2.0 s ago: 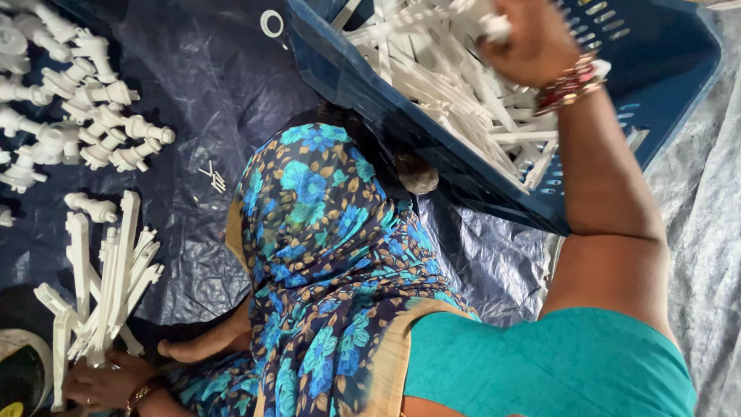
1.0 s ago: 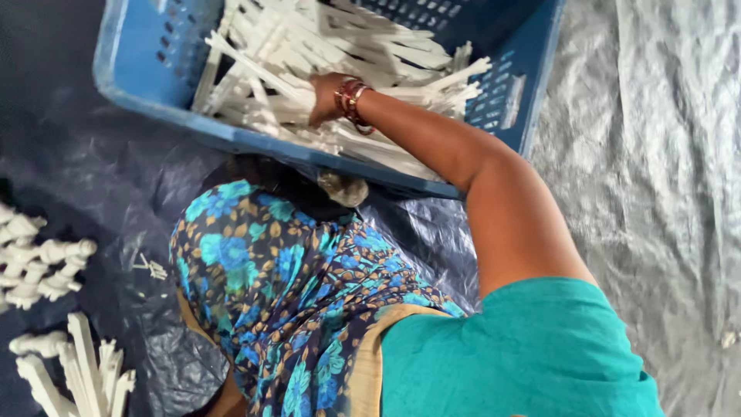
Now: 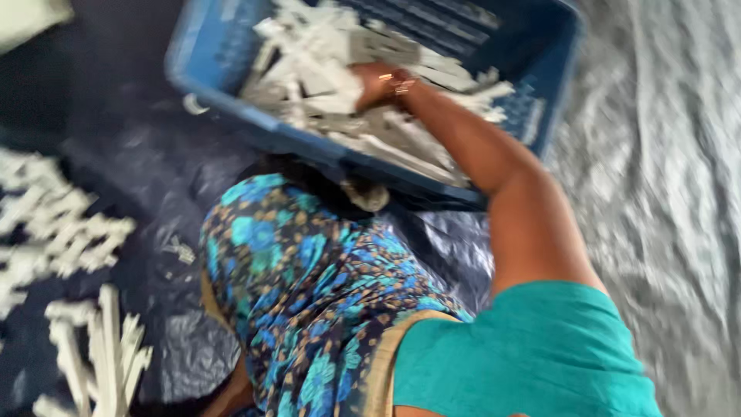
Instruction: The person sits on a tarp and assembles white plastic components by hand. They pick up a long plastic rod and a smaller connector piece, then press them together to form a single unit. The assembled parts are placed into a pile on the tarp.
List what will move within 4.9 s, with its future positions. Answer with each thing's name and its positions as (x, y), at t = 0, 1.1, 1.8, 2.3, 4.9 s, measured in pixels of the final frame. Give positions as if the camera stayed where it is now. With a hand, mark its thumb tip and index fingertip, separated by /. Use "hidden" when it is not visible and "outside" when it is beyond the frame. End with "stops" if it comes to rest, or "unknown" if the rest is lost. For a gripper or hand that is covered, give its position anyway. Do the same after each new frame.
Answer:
bunch of white plastic rods: (324, 67) (86, 185) (115, 304) (113, 294) hidden
left hand: (132, 351)/(109, 357) (113, 395)/(117, 372) (119, 400)/(116, 399) (99, 408)/outside unknown
right hand: (358, 121)/(353, 75) (113, 283)/(67, 249) (116, 378)/(33, 404) (261, 24)/outside (394, 98)/(386, 56)

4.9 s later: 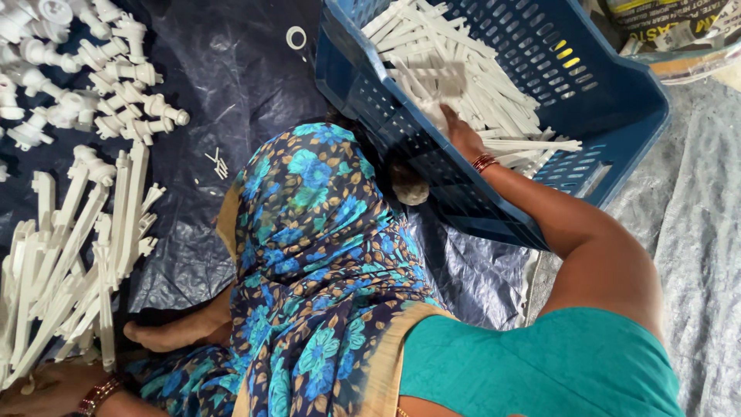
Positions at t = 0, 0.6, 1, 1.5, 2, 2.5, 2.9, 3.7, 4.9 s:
bunch of white plastic rods: (426, 98) (607, 8) (331, 4) (50, 263) (46, 273) (62, 254) (62, 254) hidden hidden
small white plastic connector: hidden hidden hidden hidden hidden (94, 174) (206, 281) (192, 281) (174, 278)
long white plastic rod: hidden hidden hidden hidden hidden (129, 220) (149, 178) (174, 220) (175, 264)
right hand: (441, 135)/(448, 98) (578, 22)/outside (329, 48)/outside (81, 280)/outside (81, 217)/(48, 199) (101, 181)/(67, 170) (167, 203)/(141, 181) (167, 232)/(155, 221) (167, 281)/(139, 268)

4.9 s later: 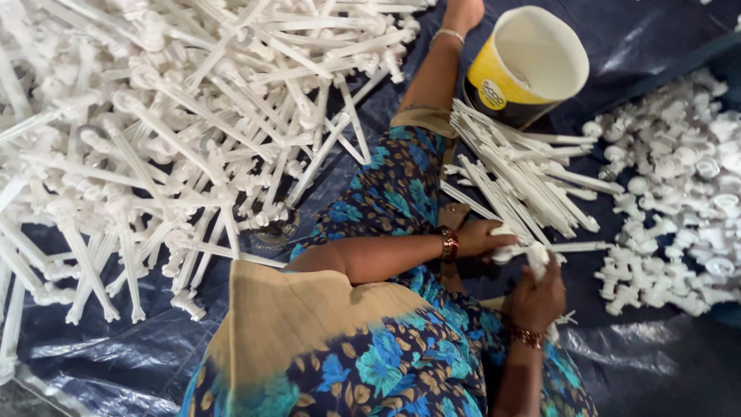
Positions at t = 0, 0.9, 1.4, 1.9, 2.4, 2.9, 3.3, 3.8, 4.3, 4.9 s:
small white plastic connector: (505, 243) (494, 251) (496, 262) (497, 260) (494, 263) (496, 265) (496, 259) (492, 249) (488, 255) (488, 255)
long white plastic rod: (544, 284) (538, 309) (538, 306) (543, 303) (545, 307) (551, 307) (558, 299) (547, 250) (565, 263) (566, 263)
left hand: (512, 243)/(511, 242) (500, 259)/(504, 252) (503, 278)/(509, 262) (504, 272)/(511, 262) (499, 272)/(504, 264) (500, 275)/(506, 268) (501, 262)/(500, 262) (501, 234)/(501, 238) stops
right hand: (530, 266)/(552, 257) (516, 279)/(525, 269) (515, 276)/(520, 268) (512, 276)/(520, 267) (510, 275)/(517, 267) (512, 278)/(517, 268) (605, 319)/(620, 317) (566, 330)/(573, 336) (568, 331)/(567, 329) (557, 319)/(559, 324)

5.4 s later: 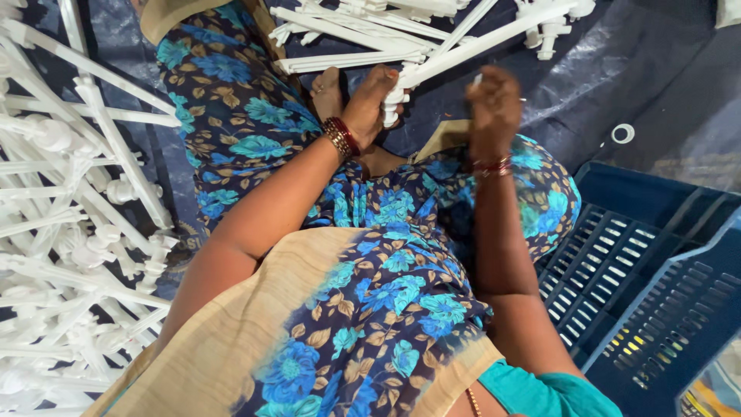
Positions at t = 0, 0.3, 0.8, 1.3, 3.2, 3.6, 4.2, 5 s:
long white plastic rod: (486, 42) (492, 48) (493, 53) (490, 44) (175, 33) hidden hidden hidden
long white plastic rod: (347, 60) (347, 60) (347, 60) (347, 60) (347, 60) (369, 55) outside (512, 26)
left hand: (394, 77)/(396, 79) (397, 78)/(399, 83) (401, 83)/(399, 92) (404, 94)/(406, 88) (383, 50)/(386, 49) (378, 55)/(381, 54) (406, 47)/(410, 55) (417, 70)/(413, 66)
right hand: (482, 88)/(482, 80) (414, 97)/(415, 89) (412, 99)/(415, 98) (418, 98)/(417, 103) (465, 93)/(467, 53) (406, 65)/(403, 43) (519, 15)/outside (487, 68)/(491, 61)

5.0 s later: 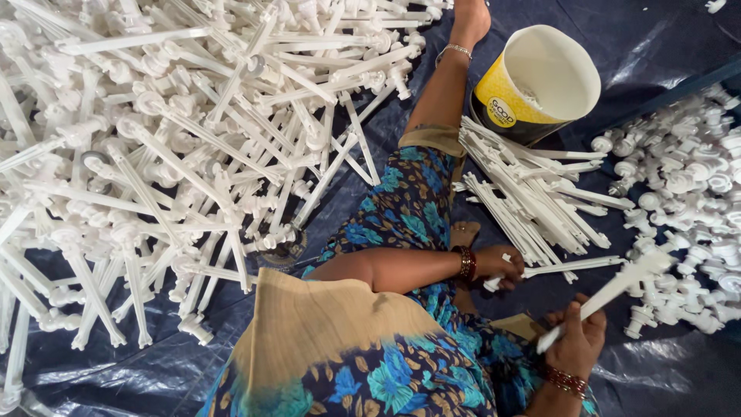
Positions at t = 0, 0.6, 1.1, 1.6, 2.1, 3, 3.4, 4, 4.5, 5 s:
long white plastic rod: (602, 297) (597, 290) (546, 322) (536, 334) (548, 341) (529, 338) (533, 341) (542, 342) (558, 304) (565, 295)
small white plastic connector: (498, 273) (505, 269) (508, 261) (504, 275) (504, 278) (510, 282) (513, 282) (507, 285) (492, 272) (490, 271)
left hand: (520, 275)/(518, 271) (527, 272)/(527, 267) (519, 274)/(521, 263) (512, 292)/(519, 279) (514, 295)/(519, 284) (519, 294)/(523, 283) (519, 292)/(525, 283) (511, 294)/(515, 285) (504, 260)/(502, 263) (497, 256)/(500, 260)
right hand: (576, 305)/(580, 303) (576, 305)/(602, 300) (537, 297)/(546, 279) (535, 305)/(544, 293) (536, 306)/(545, 292) (525, 298)/(534, 286) (527, 299)/(534, 287) (523, 298)/(526, 291) (628, 378)/(631, 375) (562, 346)/(563, 344)

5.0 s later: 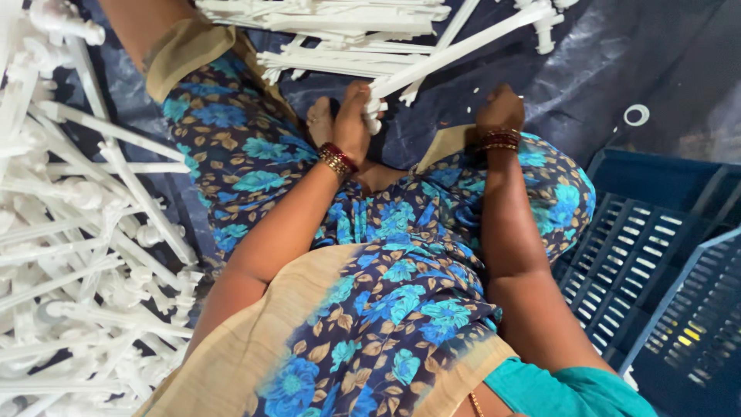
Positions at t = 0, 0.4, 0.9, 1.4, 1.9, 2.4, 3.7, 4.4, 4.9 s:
long white plastic rod: (461, 50) (467, 66) (470, 79) (463, 79) (451, 68) (466, 105) (420, 54) hidden hidden
small white plastic connector: (373, 112) (377, 113) (385, 110) (386, 110) (384, 109) (382, 106) (337, 14) hidden hidden
long white plastic rod: (449, 34) (449, 34) (449, 34) (449, 34) (449, 34) (449, 34) (449, 34) (457, 72) (491, 77)
left hand: (364, 93)/(371, 92) (373, 98)/(379, 96) (380, 103)/(385, 105) (379, 103)/(388, 104) (382, 109)/(388, 97) (387, 104)/(389, 101) (316, 67)/(314, 55) (339, 63)/(356, 66) (363, 72)/(376, 78)
right hand: (491, 101)/(491, 98) (403, 119)/(410, 116) (387, 116)/(393, 116) (391, 116)/(395, 120) (392, 113)/(397, 117) (386, 128)/(404, 105) (453, 101)/(462, 78) outside outside

